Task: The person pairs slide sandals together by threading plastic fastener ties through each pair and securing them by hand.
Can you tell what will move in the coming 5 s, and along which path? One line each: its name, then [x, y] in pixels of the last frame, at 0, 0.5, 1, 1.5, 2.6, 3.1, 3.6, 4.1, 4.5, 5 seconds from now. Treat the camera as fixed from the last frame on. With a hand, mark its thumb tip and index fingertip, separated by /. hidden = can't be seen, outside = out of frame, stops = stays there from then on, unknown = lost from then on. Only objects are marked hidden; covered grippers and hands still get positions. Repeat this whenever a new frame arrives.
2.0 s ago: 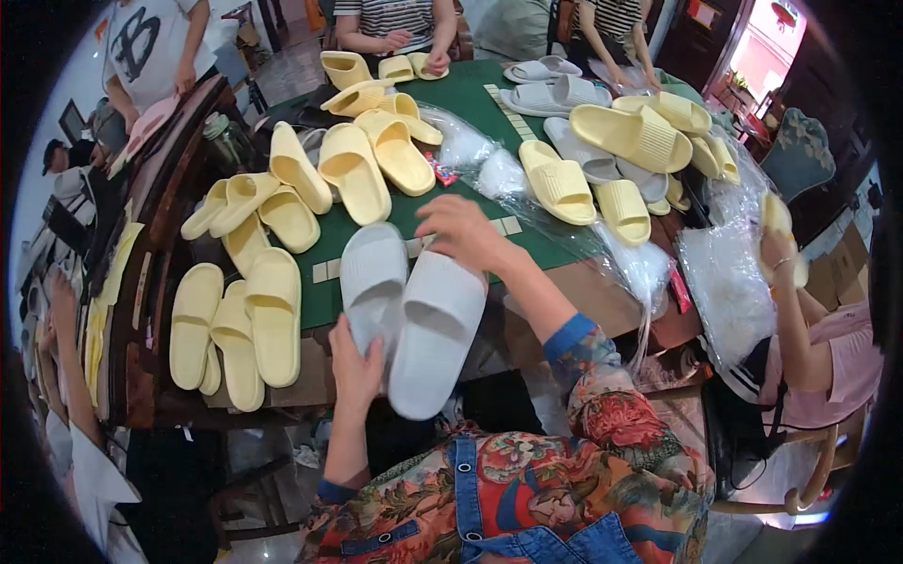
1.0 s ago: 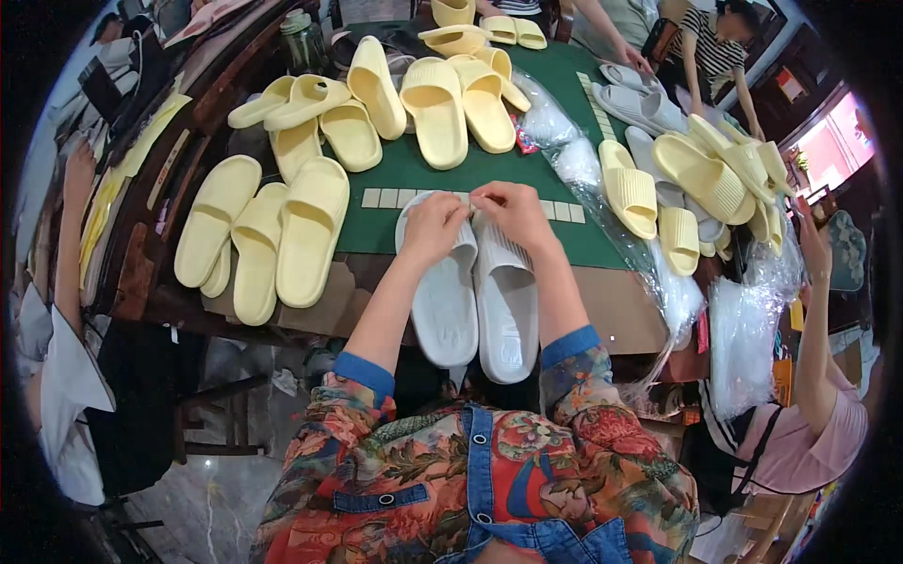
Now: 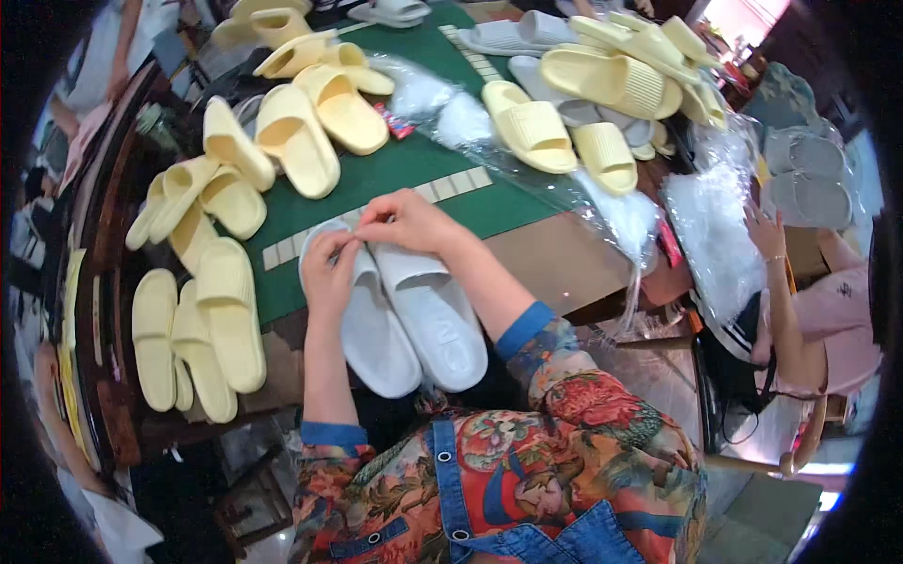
gray slide sandal, left foot: [367, 317] [367, 317] [367, 317] [353, 298] [137, 330] [146, 354] stops
gray slide sandal, right foot: [430, 307] [430, 307] [430, 307] [432, 294] [191, 326] stops
yellow ribbed slide sandal, left foot: hidden hidden hidden hidden [644, 48] [644, 48] [644, 48] [603, 41] [578, 130] [424, 283]
yellow ribbed slide sandal, right foot: [611, 82] [611, 82] [611, 82] [611, 82] [611, 82] [611, 82] [603, 75] [605, 90] [654, 142] [519, 255]
thin clear plastic fastener tie: [353, 234] [359, 225] [360, 230] [377, 194] hidden hidden hidden hidden hidden hidden
left hand: [356, 242]/[352, 239] [356, 241]/[353, 239] [354, 239]/[353, 234] [417, 286]/[374, 260] [176, 340]/[151, 333] [381, 325]/[371, 312] [378, 323]/[373, 317] [383, 320]/[378, 315] [384, 322]/[372, 307] [412, 332]/[370, 291]
right hand: [364, 234]/[364, 230] [367, 223]/[369, 222] [367, 227]/[367, 224] [391, 185]/[391, 188] [392, 182]/[390, 193] [590, 107]/[592, 104] [637, 82]/[632, 104] [687, 81]/[669, 90] [721, 100]/[689, 72] [524, 120]/[485, 126]

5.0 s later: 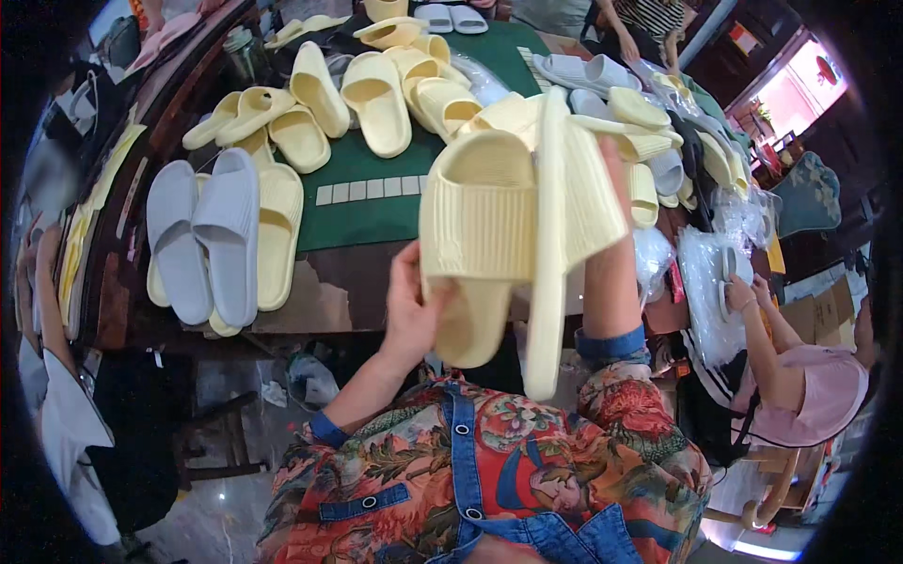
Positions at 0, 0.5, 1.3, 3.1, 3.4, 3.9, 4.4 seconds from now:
yellow ribbed slide sandal, left foot: [477, 243] [396, 274] [415, 283] [415, 283] [415, 283] [415, 283] [407, 264]
yellow ribbed slide sandal, right foot: [567, 233] [478, 259] [472, 262] stops
thin clear plastic fastener tie: hidden hidden hidden [418, 194] [417, 196] [418, 195] [441, 163]
left hand: [454, 282]/[424, 239] [377, 288]/[346, 254] [393, 210]/[389, 206] [411, 196]/[411, 194] [411, 196]/[410, 193] [409, 192]/[410, 195] [433, 280]/[421, 262]
right hand: [593, 135]/[562, 131] [471, 196]/[481, 195] [465, 200]/[465, 200] [429, 193]/[432, 197] [425, 198]/[428, 201] [427, 198]/[430, 198] [456, 168]/[453, 174]

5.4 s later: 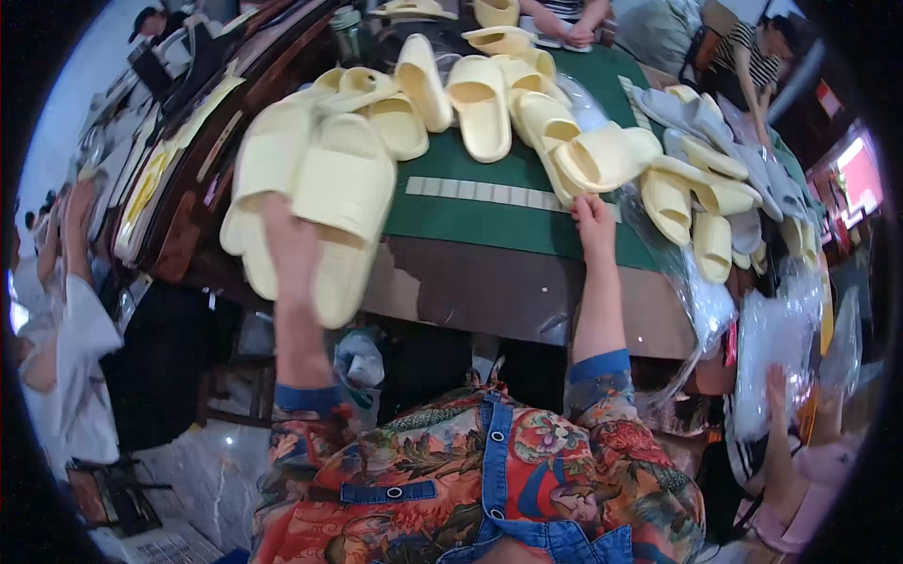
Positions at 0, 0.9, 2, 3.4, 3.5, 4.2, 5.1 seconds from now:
yellow ribbed slide sandal, left foot: [271, 190] [254, 203] stops
yellow ribbed slide sandal, right foot: [343, 211] [311, 205] stops
yellow ribbed slide sandal, left foot: [607, 158] [605, 155] [463, 250] [475, 288] [475, 290] [472, 299] [472, 299]
yellow ribbed slide sandal, right foot: [547, 141] [547, 141] [520, 198] [532, 257] [527, 257] [518, 274] [518, 274]
thin clear plastic fastener tie: hidden hidden hidden [481, 176] [479, 180] [478, 199] [485, 200]
left hand: [307, 209]/[300, 193] [423, 255]/[416, 232] [412, 248]/[410, 233] [466, 177]/[463, 178] [465, 176]/[463, 177] [467, 192]/[468, 190] [473, 199]/[475, 201]
right hand: [578, 197]/[574, 200] [564, 198]/[563, 201] [523, 224]/[519, 220] [498, 261]/[501, 261] [493, 263]/[496, 262] [486, 207]/[489, 205] [492, 204]/[495, 204]

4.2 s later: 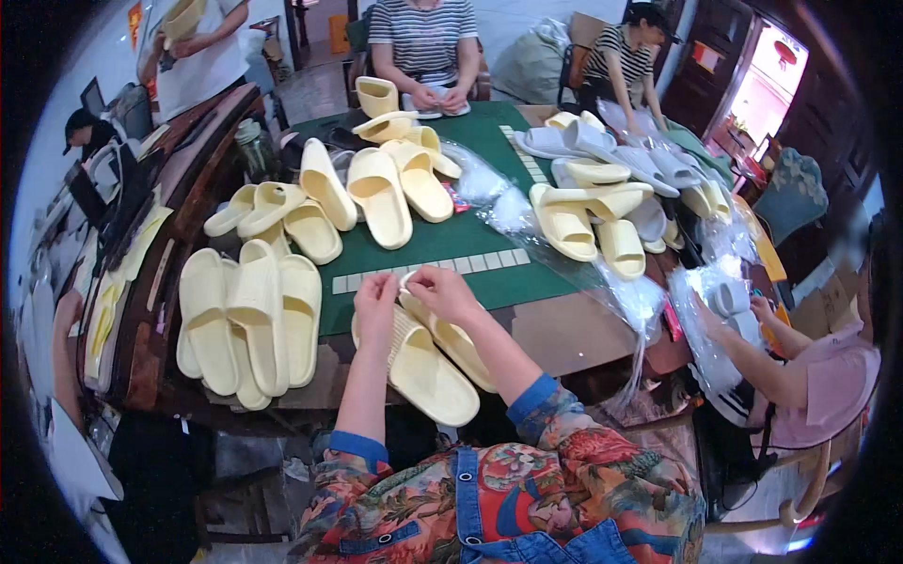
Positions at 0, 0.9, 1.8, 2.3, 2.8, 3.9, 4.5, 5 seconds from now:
yellow ribbed slide sandal, left foot: [420, 369] [420, 369] [420, 369] [420, 369] [420, 369] [403, 374] [409, 342] [328, 303]
yellow ribbed slide sandal, right foot: [454, 338] [454, 338] [454, 338] [454, 338] [454, 338] [454, 338] [460, 321] [399, 305]
thin clear plastic fastener tie: [402, 281] [408, 280] [403, 286] [399, 282] [398, 285] [384, 306] hidden hidden
left hand: [391, 278]/[392, 275] [398, 282]/[400, 284] [396, 286]/[397, 287] [388, 283]/[389, 283] [386, 283]/[389, 287] [434, 373]/[408, 350] [444, 322]/[425, 326] [371, 300]/[353, 319]
right hand: [410, 286]/[413, 284] [415, 282]/[418, 282] [411, 288]/[415, 286] [409, 288]/[414, 285] [408, 289]/[412, 287] [441, 255]/[437, 251] [484, 278]/[477, 271] [481, 278]/[469, 283]

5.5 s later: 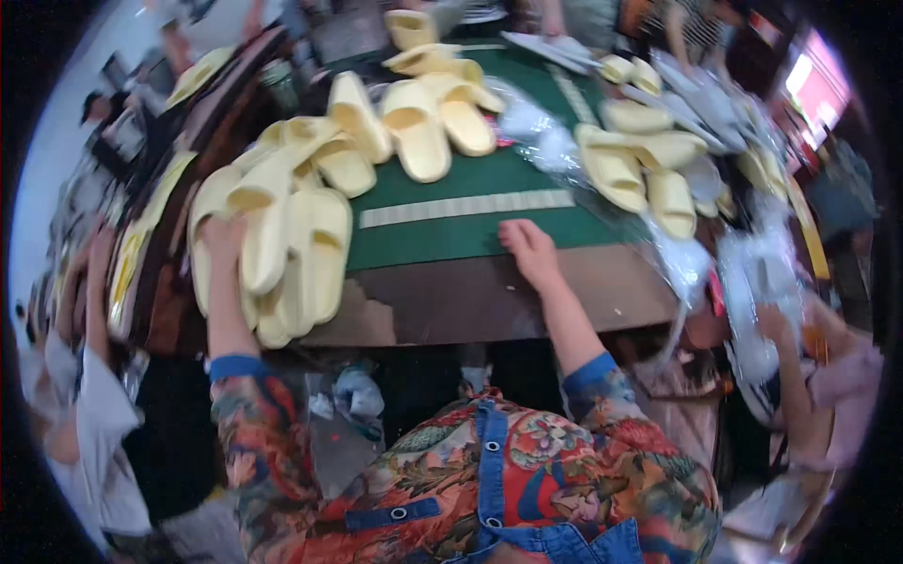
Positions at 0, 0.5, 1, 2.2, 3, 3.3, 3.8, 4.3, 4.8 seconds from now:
yellow ribbed slide sandal, left foot: [219, 240] [209, 224] [216, 245] [216, 245] [216, 245] [216, 245] [216, 245] [216, 245] hidden
yellow ribbed slide sandal, left foot: [642, 145] [642, 145] [642, 145] [494, 279] [481, 300] [477, 303] [465, 298] [457, 302] [457, 302]
yellow ribbed slide sandal, right foot: [636, 117] [636, 117] [636, 117] [439, 225] [517, 212] [512, 229] [511, 264] [512, 282] [512, 287]
thin clear plastic fastener tie: hidden hidden hidden hidden hidden hidden hidden [448, 187] [455, 219]
left hand: [242, 210]/[226, 225] [230, 232]/[216, 231] [469, 298]/[463, 277] [385, 271]/[388, 256] [432, 244]/[436, 234] [441, 296]/[413, 271] [430, 240]/[426, 240] [442, 189]/[439, 194] [442, 212]/[445, 218]
right hand: [510, 227]/[504, 226] [501, 229]/[499, 228] [583, 191]/[575, 187] [486, 306]/[486, 300] [512, 215]/[510, 229] [529, 243]/[531, 238] [510, 266]/[510, 257] [502, 256]/[509, 232] [471, 206]/[470, 214]

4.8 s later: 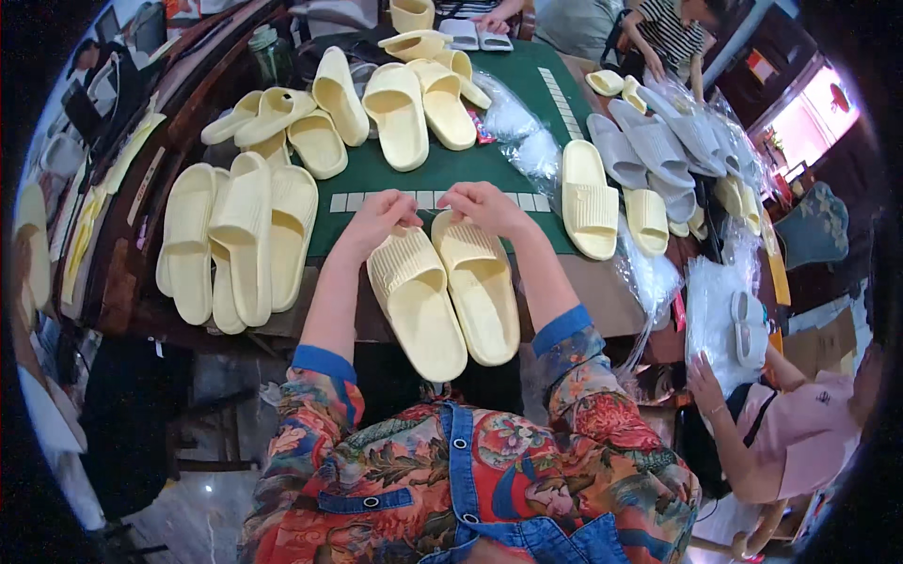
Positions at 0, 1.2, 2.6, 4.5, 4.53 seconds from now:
thin clear plastic fastener tie: [427, 210] [452, 186] stops
left hand: [415, 202]/[417, 209] [442, 191]/[442, 192] [450, 201]/[448, 203] stops
right hand: [447, 198]/[444, 206] [462, 198]/[462, 196] [461, 198]/[461, 200] [468, 185]/[468, 189] [469, 185]/[469, 189]

